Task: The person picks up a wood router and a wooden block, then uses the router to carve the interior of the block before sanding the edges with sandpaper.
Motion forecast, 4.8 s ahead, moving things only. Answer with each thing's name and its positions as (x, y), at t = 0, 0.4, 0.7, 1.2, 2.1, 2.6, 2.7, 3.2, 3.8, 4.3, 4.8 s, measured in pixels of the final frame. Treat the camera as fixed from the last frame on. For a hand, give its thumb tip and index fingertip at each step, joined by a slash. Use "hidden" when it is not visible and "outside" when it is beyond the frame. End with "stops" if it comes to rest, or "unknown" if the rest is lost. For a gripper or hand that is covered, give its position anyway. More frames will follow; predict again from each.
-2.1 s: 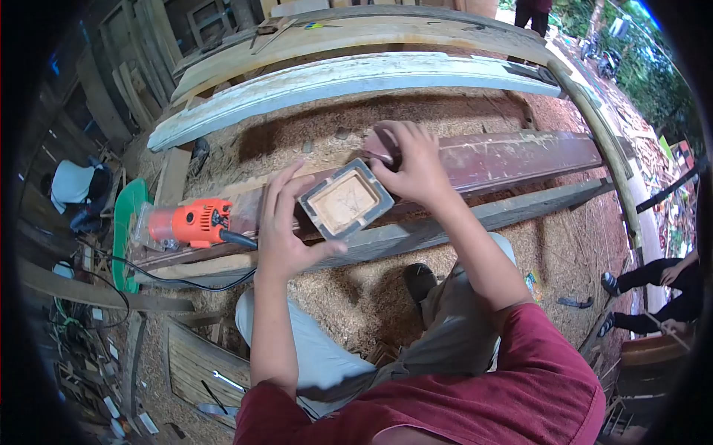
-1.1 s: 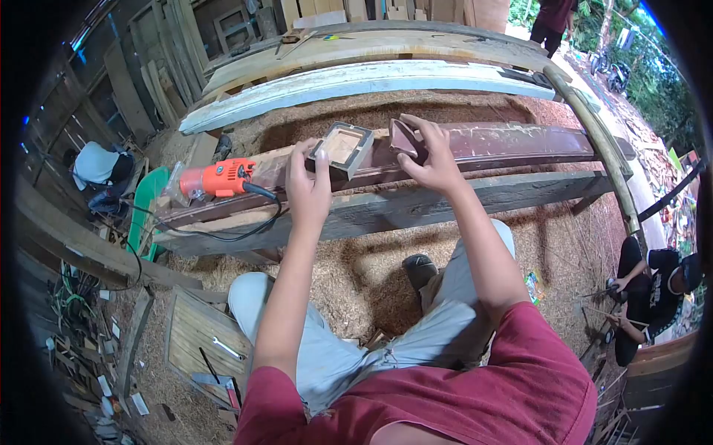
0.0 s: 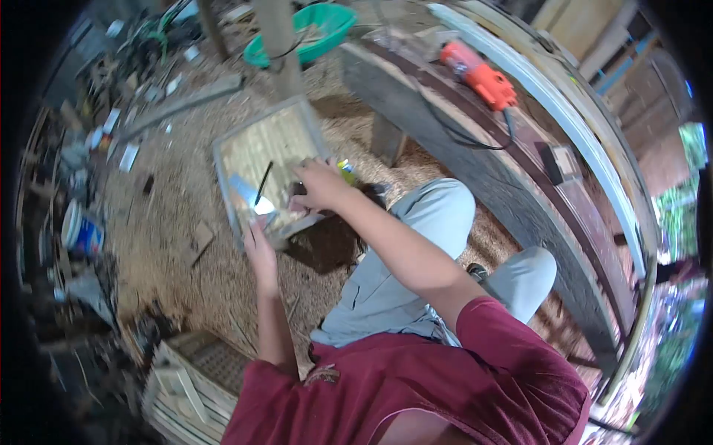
hollowed wooden block with dark notched rim: (560, 164) (560, 164) (560, 164) (560, 164) (560, 164) (560, 164) (560, 164) (560, 164) (560, 164) (560, 164) (578, 175)
orange corded trim router: (477, 75) (477, 75) (464, 64) (554, 99) (622, 281) (597, 257) (604, 254) (611, 244) (617, 249) (614, 257) (612, 259)
left hand: (250, 220)/(264, 217) (324, 162)/(341, 163) (381, 145)/(395, 149) (417, 178)/(423, 179) (551, 299)/(566, 290) (548, 274)/(556, 268) (551, 270)/(560, 262) (561, 258)/(573, 245) (564, 262)/(582, 249) (554, 195)/(557, 140) (555, 184)/(583, 154)
right hand: (296, 203)/(291, 168) (449, 91)/(467, 70) (468, 92)/(478, 76) (551, 87)/(538, 86) (628, 280)/(619, 267) (596, 252)/(593, 246) (603, 249)/(600, 246) (615, 236)/(610, 233) (625, 243)/(618, 238) (621, 246)/(619, 246) (618, 249)/(615, 248)

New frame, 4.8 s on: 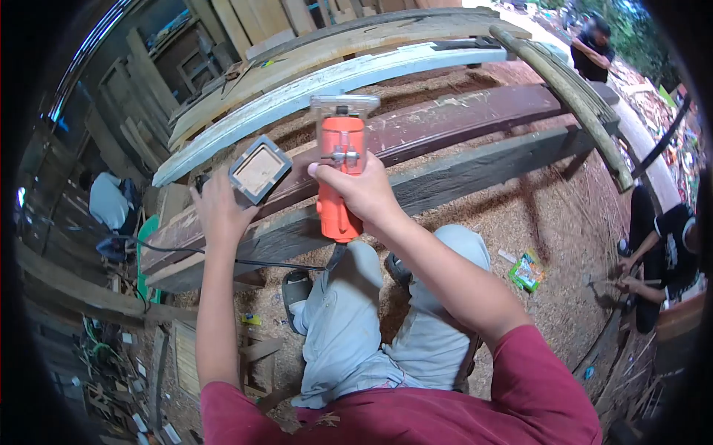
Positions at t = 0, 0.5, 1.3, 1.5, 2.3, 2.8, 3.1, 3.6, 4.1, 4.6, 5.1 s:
hollowed wooden block with dark notched rim: (260, 170) (288, 173) (281, 179) (281, 179) (283, 172) (280, 170) (274, 169) (271, 171) (275, 171) stops
orange corded trim router: (341, 172) (368, 169) (383, 181) (376, 177) (367, 199) (328, 222) (325, 224) (317, 223) (333, 221) (324, 220) (340, 221)
left hand: (255, 208)/(228, 168) (292, 207)/(258, 159) (215, 291)/(165, 250) (216, 299)/(199, 299) (285, 207)/(261, 153) (276, 207)/(262, 160) (275, 205)/(259, 158) (280, 213)/(255, 155) (277, 218)/(268, 142) (278, 210)/(271, 154) (283, 204)/(277, 146)
right hand: (314, 168)/(324, 163) (345, 164)/(354, 161) (365, 171)/(370, 169) (366, 159)/(366, 162) (353, 195)/(352, 186) (309, 235)/(318, 213) (304, 242)/(319, 218) (297, 242)/(315, 221) (314, 235)/(332, 213) (304, 237)/(327, 203) (318, 239)/(343, 208)

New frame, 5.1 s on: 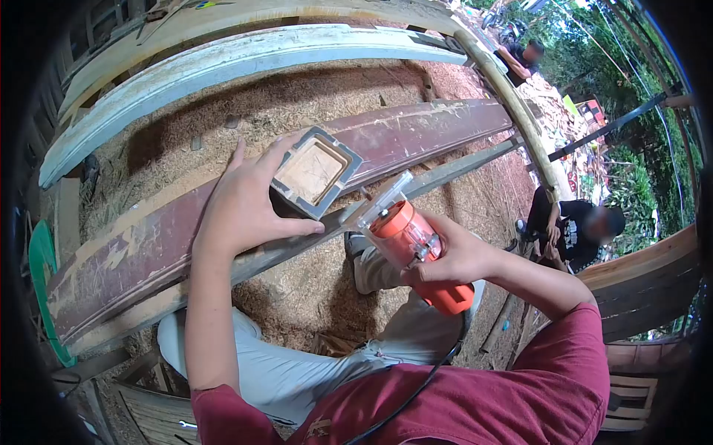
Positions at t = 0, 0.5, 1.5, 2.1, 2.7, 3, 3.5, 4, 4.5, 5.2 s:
orange corded trim router: (417, 251) (420, 251) (408, 236) stops
left hand: (317, 229)/(299, 135) (323, 221)/(320, 133) (317, 225)/(319, 131) (318, 230)/(315, 132) stops
right hand: (408, 278)/(395, 229) (413, 273)/(397, 224) (401, 261)/(387, 211) (401, 258)/(385, 219) (398, 259)/(386, 221) (402, 257)/(386, 220) (403, 257)/(387, 222) (401, 257)/(385, 224) (399, 260)/(388, 229) (401, 258)/(390, 224)

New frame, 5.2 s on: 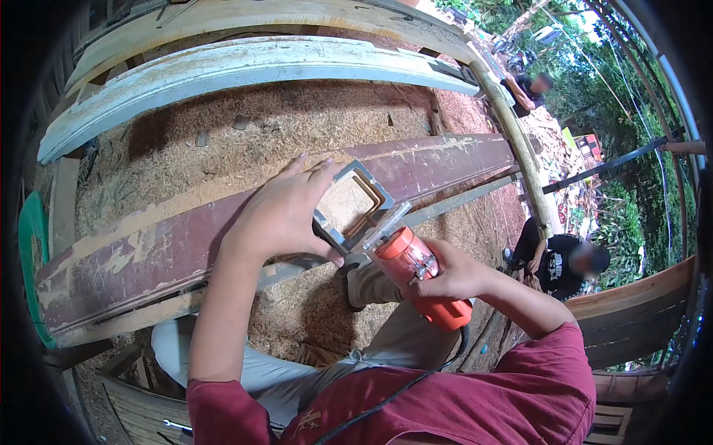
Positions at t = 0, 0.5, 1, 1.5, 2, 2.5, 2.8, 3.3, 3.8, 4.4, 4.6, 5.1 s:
hollowed wooden block with dark notched rim: (351, 205) (350, 206) (351, 206) (347, 211) (347, 199) (348, 205) (346, 208) (345, 205) (347, 204) (346, 204) (347, 202) (320, 188)
orange corded trim router: (417, 273) (419, 273) (451, 293) (482, 335) (421, 318) (426, 309) (418, 310) (408, 309) (405, 305) (396, 293) (400, 291) (412, 294)
left hand: (336, 257)/(337, 163) (336, 260)/(341, 162) (334, 259)/(343, 163) (329, 269)/(309, 163) (320, 242)/(328, 169) (321, 233)/(325, 174) (309, 231)/(321, 178) (320, 237)/(321, 177) (327, 247)/(318, 175) (332, 238)/(316, 177) (332, 236)/(316, 173) (321, 226)/(285, 156)
right hand: (410, 292)/(398, 257) (410, 291)/(399, 261) (443, 310)/(433, 279) (473, 346)/(467, 316) (411, 334)/(403, 304) (415, 324)/(411, 291) (408, 329)/(403, 291) (401, 327)/(391, 285) (397, 325)/(384, 284) (388, 312)/(375, 274) (392, 314)/(377, 276) (406, 317)/(391, 278)

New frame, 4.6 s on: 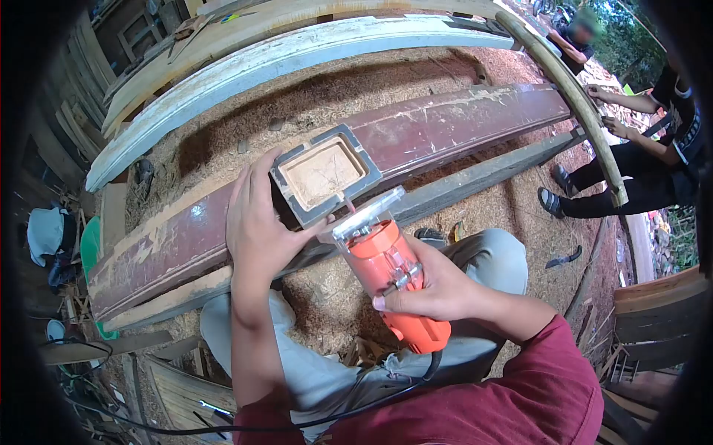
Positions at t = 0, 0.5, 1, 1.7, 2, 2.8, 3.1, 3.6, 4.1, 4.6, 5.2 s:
hollowed wooden block with dark notched rim: (325, 175) (270, 162) (288, 161) (320, 174) (320, 178) stops
orange corded trim router: (393, 278) (408, 281) (413, 295) (388, 289) (381, 285) (376, 283) stops
left hand: (321, 215)/(277, 148) (284, 202)/(220, 139) (269, 170)/(246, 142) (286, 151)/(282, 151) (291, 147)/(281, 156) (290, 148)/(290, 149) stops
right hand: (374, 306)/(369, 259) (392, 312)/(382, 261) (394, 319)/(385, 270) (371, 313)/(375, 259) (364, 308)/(374, 258) (355, 304)/(365, 254) stops

